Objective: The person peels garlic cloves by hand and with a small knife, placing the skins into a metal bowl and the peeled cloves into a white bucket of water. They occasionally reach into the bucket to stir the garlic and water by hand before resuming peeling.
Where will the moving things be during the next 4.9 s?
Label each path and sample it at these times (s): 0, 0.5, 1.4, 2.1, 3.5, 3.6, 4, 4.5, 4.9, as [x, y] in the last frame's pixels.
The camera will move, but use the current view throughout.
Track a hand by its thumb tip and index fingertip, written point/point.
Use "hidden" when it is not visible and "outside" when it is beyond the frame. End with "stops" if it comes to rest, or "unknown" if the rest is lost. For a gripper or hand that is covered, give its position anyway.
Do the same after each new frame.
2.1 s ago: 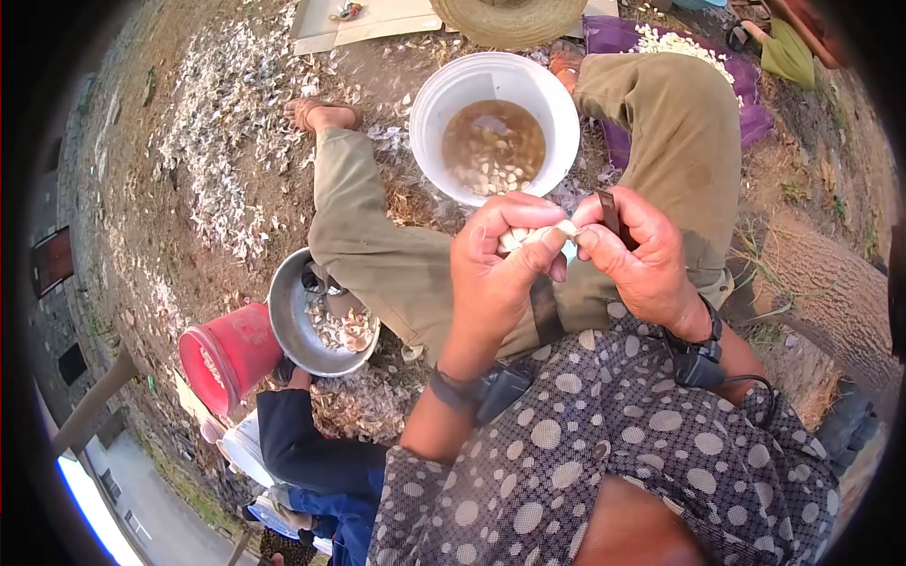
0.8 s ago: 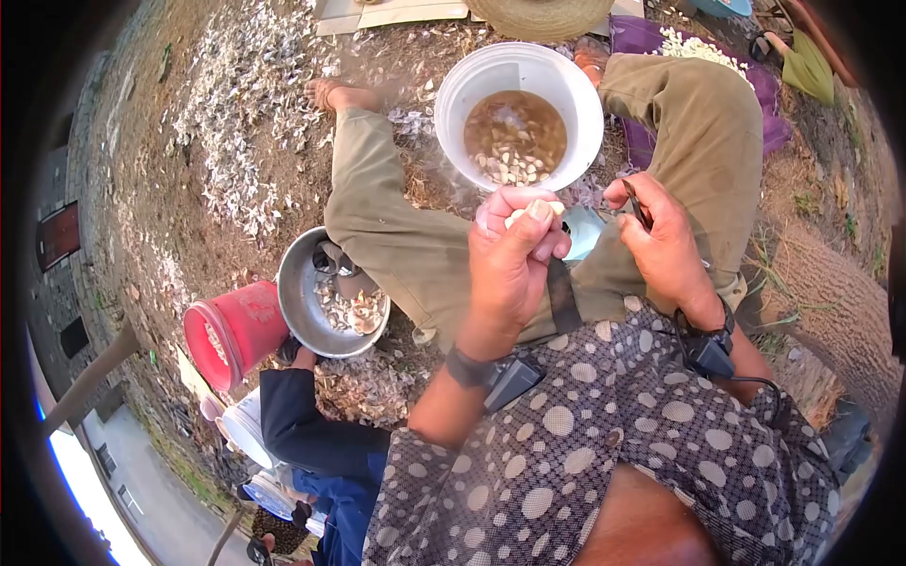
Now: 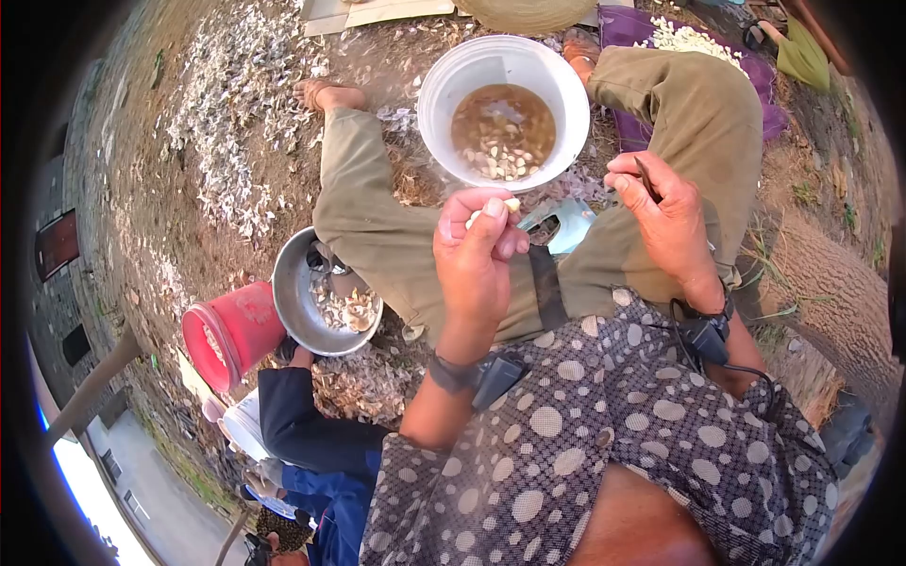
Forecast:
small dark knife: [647, 181] [613, 224] [588, 196] [615, 217] [789, 209] [759, 205] [807, 173] [788, 228] [615, 257]
handful of garlic cloves: [478, 218] [521, 223] [503, 207] [516, 232] [546, 227] [545, 222] [560, 202] hidden hidden
garlic clove: [510, 204] [561, 221] [548, 202] [575, 206] [788, 177] [754, 180] hidden hidden hidden
left hand: [492, 206]/[501, 194] [552, 212]/[551, 206] [530, 185]/[530, 193] [552, 216]/[549, 210] [559, 234]/[560, 222] [559, 228]/[558, 216] [571, 200]/[566, 195] [572, 185]/[574, 205] [582, 202]/[593, 212]
right hand: [621, 179]/[619, 173] [576, 228]/[577, 215] [549, 203]/[553, 199] [587, 197]/[573, 192] [794, 182]/[794, 182] [758, 181]/[759, 180] [812, 149]/[810, 142] [767, 205]/[765, 194] [593, 268]/[601, 226]

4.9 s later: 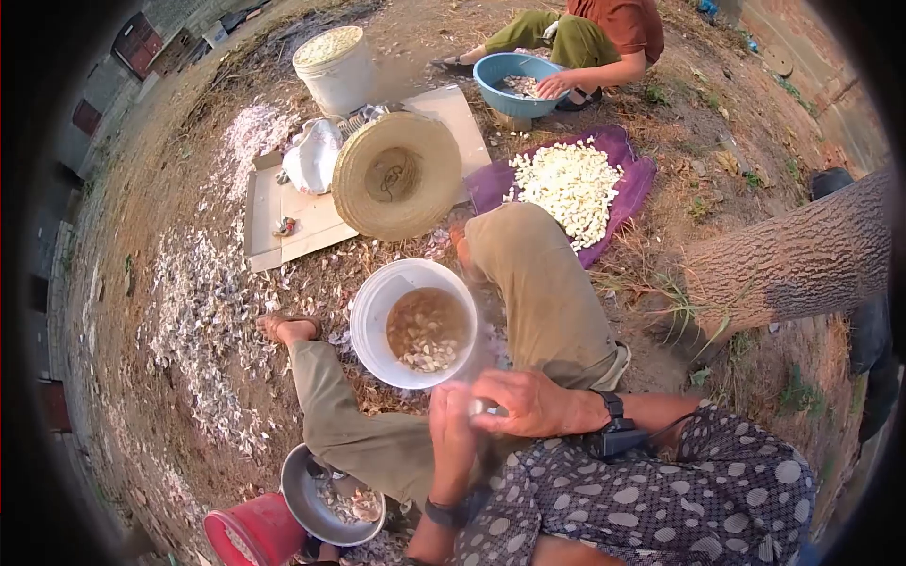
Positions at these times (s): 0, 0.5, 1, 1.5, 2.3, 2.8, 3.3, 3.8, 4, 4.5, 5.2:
small dark knife: [493, 410] [499, 403] [488, 383] [492, 382] [502, 383] [481, 407] [474, 382] [472, 391] [486, 384] [489, 406] [482, 405]
handful of garlic cloves: hidden hidden [454, 408] [447, 417] [442, 422] [439, 419] [429, 419] [427, 428] [426, 431] [455, 432] [442, 436]
garlic clove: hidden hidden [461, 390] [466, 394] [474, 400] [462, 402] [451, 404] [444, 408] [439, 413] [449, 414] [462, 414]
left hand: [454, 388]/[469, 388] [464, 395]/[466, 394] [441, 388]/[451, 379] [454, 400]/[455, 393] [460, 397]/[457, 387] [450, 399]/[454, 396] [436, 404]/[440, 393] [437, 413]/[435, 406] [432, 416]/[432, 410] [462, 416]/[461, 411] [459, 426]/[453, 420]
right hand: [480, 423]/[474, 396] [480, 418]/[477, 401] [468, 391]/[462, 387] [469, 394]/[466, 391] [477, 395]/[468, 389] [475, 408]/[468, 401] [457, 394]/[461, 397] [455, 398]/[457, 406] [468, 382]/[466, 389] [477, 405]/[472, 400] [460, 404]/[467, 413]

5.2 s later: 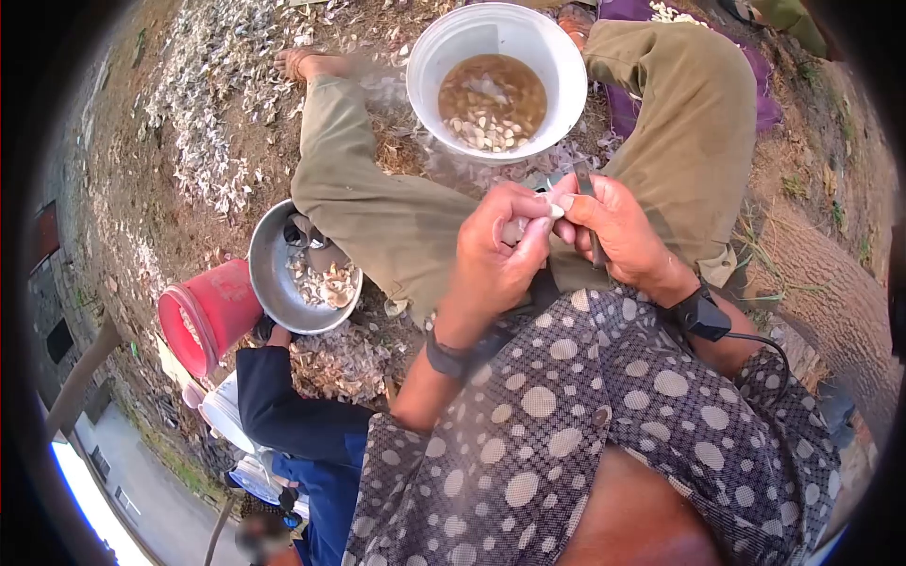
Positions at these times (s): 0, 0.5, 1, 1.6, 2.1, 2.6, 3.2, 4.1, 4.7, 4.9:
small dark knife: [590, 212] [597, 202] [594, 194] [623, 177] [669, 164] [709, 153] [606, 209] [588, 212] [632, 211] [655, 188]
handful of garlic cloves: [514, 231] [509, 219] [527, 208] [543, 174] [581, 175] [568, 186] [501, 197] hidden hidden hidden
garlic clove: [556, 211] [554, 215] [577, 205] [609, 184] [802, 80] hidden hidden hidden hidden hidden
garlic clove: hidden hidden hidden hidden hidden hidden [524, 193] [550, 207] [604, 160] [641, 133]
left hand: [544, 225]/[544, 214] [540, 205]/[540, 208] [556, 192]/[549, 194] [569, 157]/[561, 163] [591, 174]/[591, 167] [586, 182]/[588, 183] [495, 169]/[521, 155] [523, 184]/[531, 197] [588, 175]/[589, 184] [621, 186]/[612, 199]
right hand: [562, 195]/[560, 213] [562, 209]/[558, 204] [574, 205]/[577, 194] [606, 186]/[609, 174] [803, 83]/[798, 83] [688, 137]/[682, 132] [566, 206]/[570, 182] [556, 217]/[557, 192] [622, 150]/[600, 163] [658, 125]/[644, 145]

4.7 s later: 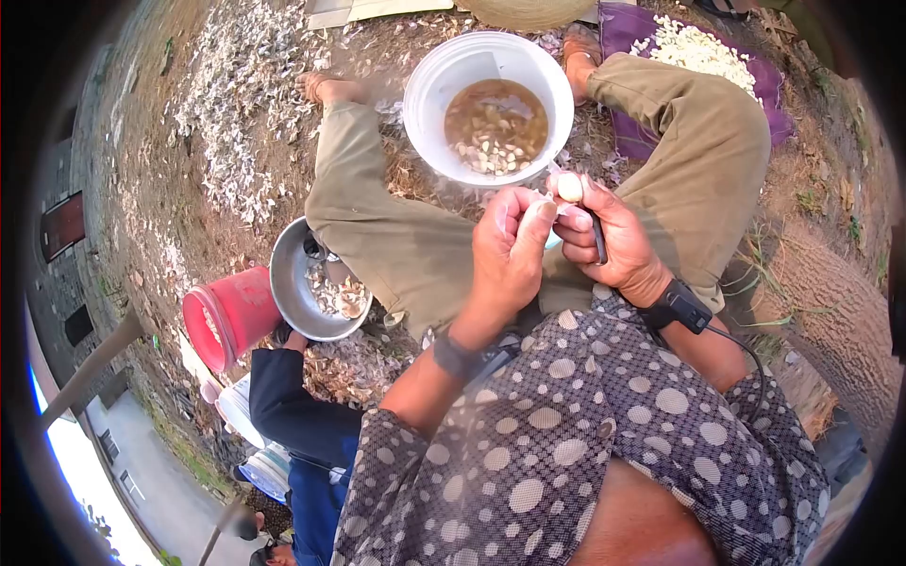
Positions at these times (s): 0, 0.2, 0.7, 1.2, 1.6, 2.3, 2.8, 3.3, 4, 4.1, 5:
small dark knife: [597, 236] [622, 212] [790, 130] [775, 158] [620, 203] [546, 222] [558, 230] [559, 218] [542, 220] [547, 225] [520, 245]
garlic clove: [569, 187] [607, 157] [785, 86] hidden hidden hidden hidden hidden hidden hidden hidden
garlic clove: hidden hidden hidden hidden hidden [507, 229] [521, 232] [529, 230] [513, 230] [516, 227] [504, 234]
left hand: [547, 203]/[551, 211] [582, 212]/[576, 225] [561, 202]/[561, 212] [548, 212]/[546, 207] [503, 207]/[508, 200] [482, 219]/[497, 208] [507, 229]/[505, 228] [510, 225]/[511, 228] [500, 226]/[500, 226] [493, 221]/[491, 217] [495, 239]/[502, 242]
right hand: [587, 176]/[565, 190] [625, 147]/[611, 168] [793, 90]/[784, 92] [765, 128]/[761, 120] [592, 197]/[583, 188] [517, 230]/[518, 221] [532, 236]/[532, 223] [534, 235]/[530, 220] [516, 236]/[514, 224] [518, 235]/[518, 222] [524, 253]/[514, 237]

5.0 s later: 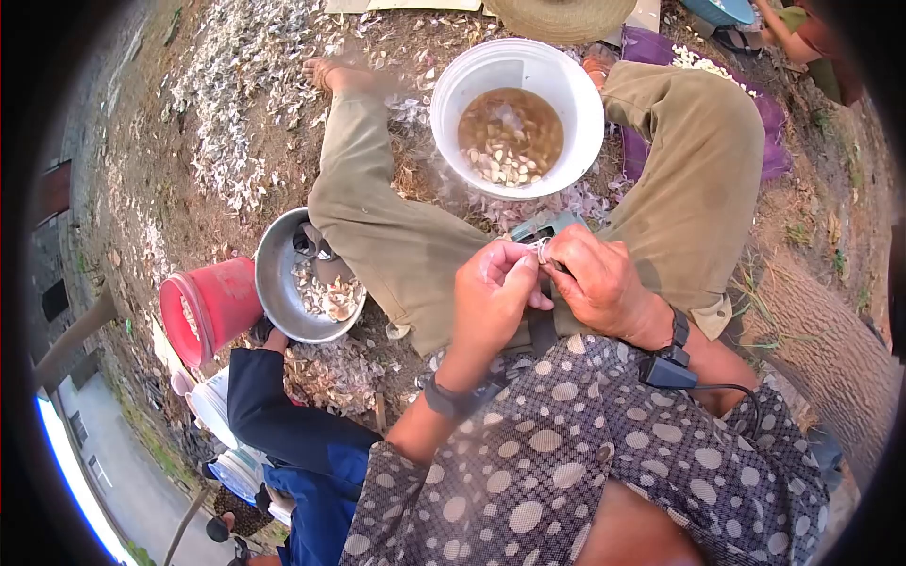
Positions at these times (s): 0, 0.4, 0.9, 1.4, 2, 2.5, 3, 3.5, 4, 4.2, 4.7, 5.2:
small dark knife: [556, 265] [562, 264] [576, 251] [574, 234] [577, 253] [596, 240] [588, 236] [569, 245] [564, 243] [627, 229] [821, 196] [812, 221]
garlic clove: [541, 252] [552, 249] [542, 241] [542, 233] [545, 244] [557, 240] [557, 251] [550, 250] [555, 263] [611, 245] hidden hidden
left hand: [532, 256]/[537, 259] [543, 252]/[547, 255] [533, 243]/[537, 248] [506, 245]/[510, 241] [532, 250]/[531, 248] [549, 253]/[544, 249] [541, 238]/[542, 246] [525, 238]/[526, 241] [526, 241]/[520, 243] [482, 214]/[478, 221] [424, 146]/[405, 154] [518, 105]/[511, 104]
right hand: [558, 273]/[554, 257] [568, 272]/[565, 256] [553, 253]/[555, 241] [550, 229]/[541, 227] [557, 239]/[544, 236] [564, 245]/[565, 236] [565, 244]/[562, 236] [555, 242]/[549, 234] [555, 265]/[547, 248] [612, 248]/[608, 229] [827, 165]/[824, 166] [742, 437]/[742, 441]

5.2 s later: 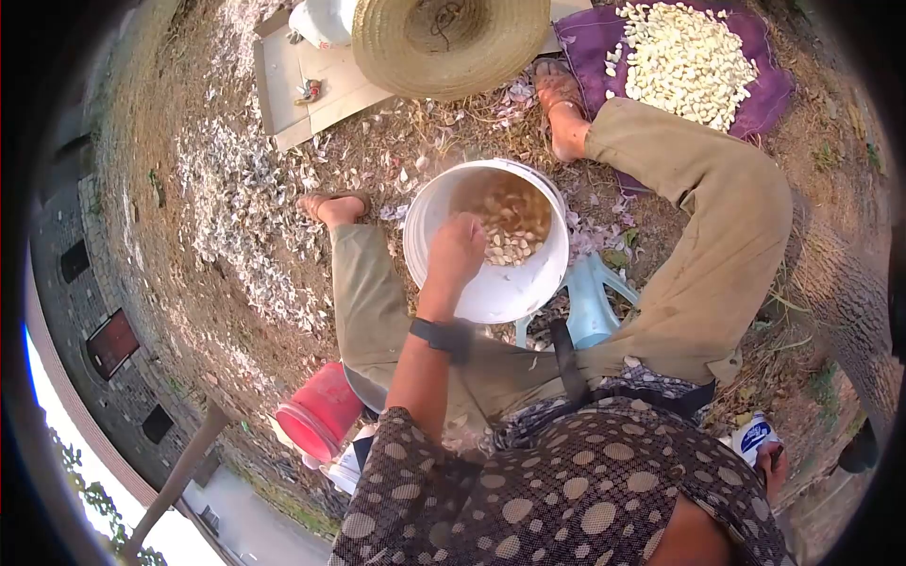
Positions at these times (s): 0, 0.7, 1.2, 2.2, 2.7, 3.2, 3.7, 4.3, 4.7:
small dark knife: [813, 269] [776, 346] [686, 324] [507, 308] [505, 279] [512, 276] [521, 321] [519, 328] [523, 349]
handful of garlic cloves: hidden [545, 242] [493, 273] [464, 315] [451, 312] [477, 288] [473, 318] [488, 316] [499, 353]
left hand: [479, 231]/[474, 231] [546, 249]/[544, 239] [473, 248]/[479, 256] [442, 325]/[459, 284] [421, 323]/[440, 277] [474, 291]/[475, 262] [477, 324]/[483, 315] [484, 314]/[502, 323] [478, 345]/[506, 324]
right hand: [765, 450]/[766, 452] [759, 330]/[758, 322] [659, 308]/[656, 301] [485, 318]/[495, 297] [489, 295]/[494, 273] [496, 291]/[498, 269] [505, 332]/[506, 309] [501, 338]/[503, 315] [503, 360]/[507, 349]

